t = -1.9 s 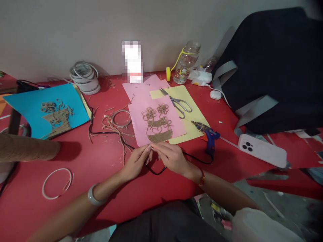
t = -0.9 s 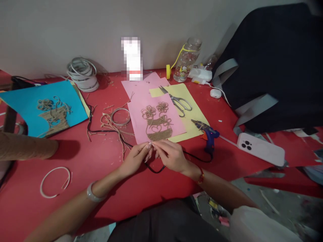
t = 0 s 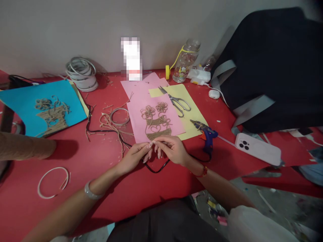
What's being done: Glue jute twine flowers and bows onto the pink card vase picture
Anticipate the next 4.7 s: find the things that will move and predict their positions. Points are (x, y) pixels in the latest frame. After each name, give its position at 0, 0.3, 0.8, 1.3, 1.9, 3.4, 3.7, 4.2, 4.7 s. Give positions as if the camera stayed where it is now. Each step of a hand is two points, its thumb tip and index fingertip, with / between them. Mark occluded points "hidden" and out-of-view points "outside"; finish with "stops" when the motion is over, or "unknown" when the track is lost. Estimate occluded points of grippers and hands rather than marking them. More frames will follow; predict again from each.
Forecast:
left hand: (153, 143)/(149, 158) (154, 144)/(149, 158) (154, 144)/(148, 159) (151, 143)/(154, 145) (151, 143)/(150, 148) (153, 144)/(155, 146) (152, 144)/(155, 145) (151, 147)/(155, 143) (148, 139)/(150, 139)
right hand: (155, 142)/(153, 146) (155, 141)/(154, 146) (157, 140)/(154, 145) (155, 141)/(156, 139) (154, 142)/(159, 146) (154, 140)/(158, 150) stops

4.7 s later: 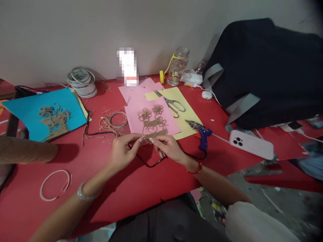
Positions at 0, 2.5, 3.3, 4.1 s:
metal scissors: (170, 103) hidden (145, 126) (145, 127)
long loose jute twine: (112, 128) (111, 132) (109, 138) (100, 141)
left hand: (144, 139)/(147, 139) (116, 120)/(113, 119) (124, 117)/(122, 117) (123, 114)/(117, 118)

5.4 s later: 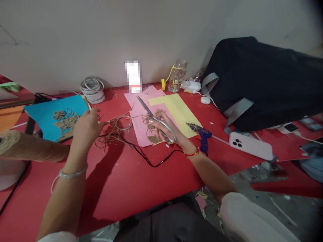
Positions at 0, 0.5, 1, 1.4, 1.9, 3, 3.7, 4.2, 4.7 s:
metal scissors: (157, 121) (180, 105) stops
blue hot glue gun: (202, 132) (202, 132) (204, 131) (206, 129) (197, 116) (196, 129) (189, 126) (170, 127) (166, 127)
pink card with twine vase picture: (153, 124) (153, 124) (158, 124) (157, 125) (162, 138) stops
short jute twine strand: hidden (133, 117) (143, 124) (143, 124) (147, 134) (146, 114) (140, 116) stops
right hand: (150, 121)/(158, 122) (176, 103)/(179, 101) (195, 133)/(205, 137) (198, 137)/(205, 140) (189, 129)/(189, 130) (198, 131)/(206, 138) (193, 146)/(186, 145) (186, 151)/(181, 144) (187, 146)/(190, 148)

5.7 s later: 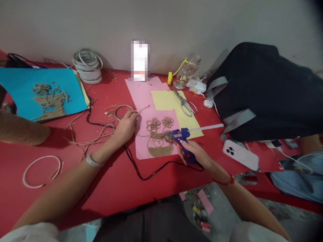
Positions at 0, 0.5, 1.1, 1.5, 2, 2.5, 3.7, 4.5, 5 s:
blue hot glue gun: (181, 136) (180, 134) (179, 127) (177, 125) (178, 127) (178, 133) (183, 126) (179, 124) (178, 121)
right hand: (180, 140)/(180, 151) (179, 139)/(181, 150) (178, 133)/(181, 143) (175, 130)/(179, 140) (176, 132)/(180, 141) (177, 139)/(183, 150) (182, 132)/(178, 140) (177, 129)/(178, 139) (177, 125)/(178, 136)

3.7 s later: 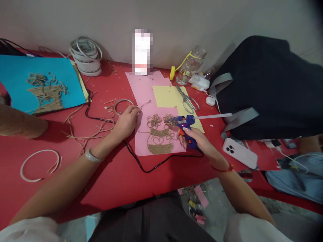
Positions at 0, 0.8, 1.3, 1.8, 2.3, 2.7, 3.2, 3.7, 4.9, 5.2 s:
blue hot glue gun: (185, 122) (181, 121) (180, 117) (176, 113) (174, 110) (173, 107) (175, 107) (178, 108) (186, 109) (181, 107)
right hand: (184, 129)/(179, 137) (179, 125)/(179, 136) (178, 122)/(180, 133) (174, 118)/(177, 129) (172, 113)/(176, 125) (172, 111)/(175, 124) (173, 111)/(176, 123) (176, 112)/(180, 122) (183, 117)/(178, 121) (179, 114)/(177, 119)

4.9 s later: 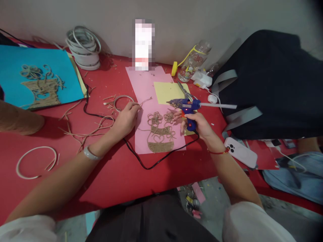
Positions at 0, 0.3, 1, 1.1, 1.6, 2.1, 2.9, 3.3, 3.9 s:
blue hot glue gun: (188, 106) (184, 104) (181, 103) (180, 103) (182, 105) (181, 107) (178, 105) (179, 103) (183, 103)
right hand: (185, 115)/(180, 119) (181, 111)/(178, 117) (178, 110)/(178, 116) (178, 110)/(179, 117) (180, 112)/(181, 117) (179, 114)/(182, 122) (177, 112)/(180, 120) (178, 110)/(181, 117) (181, 110)/(184, 117)

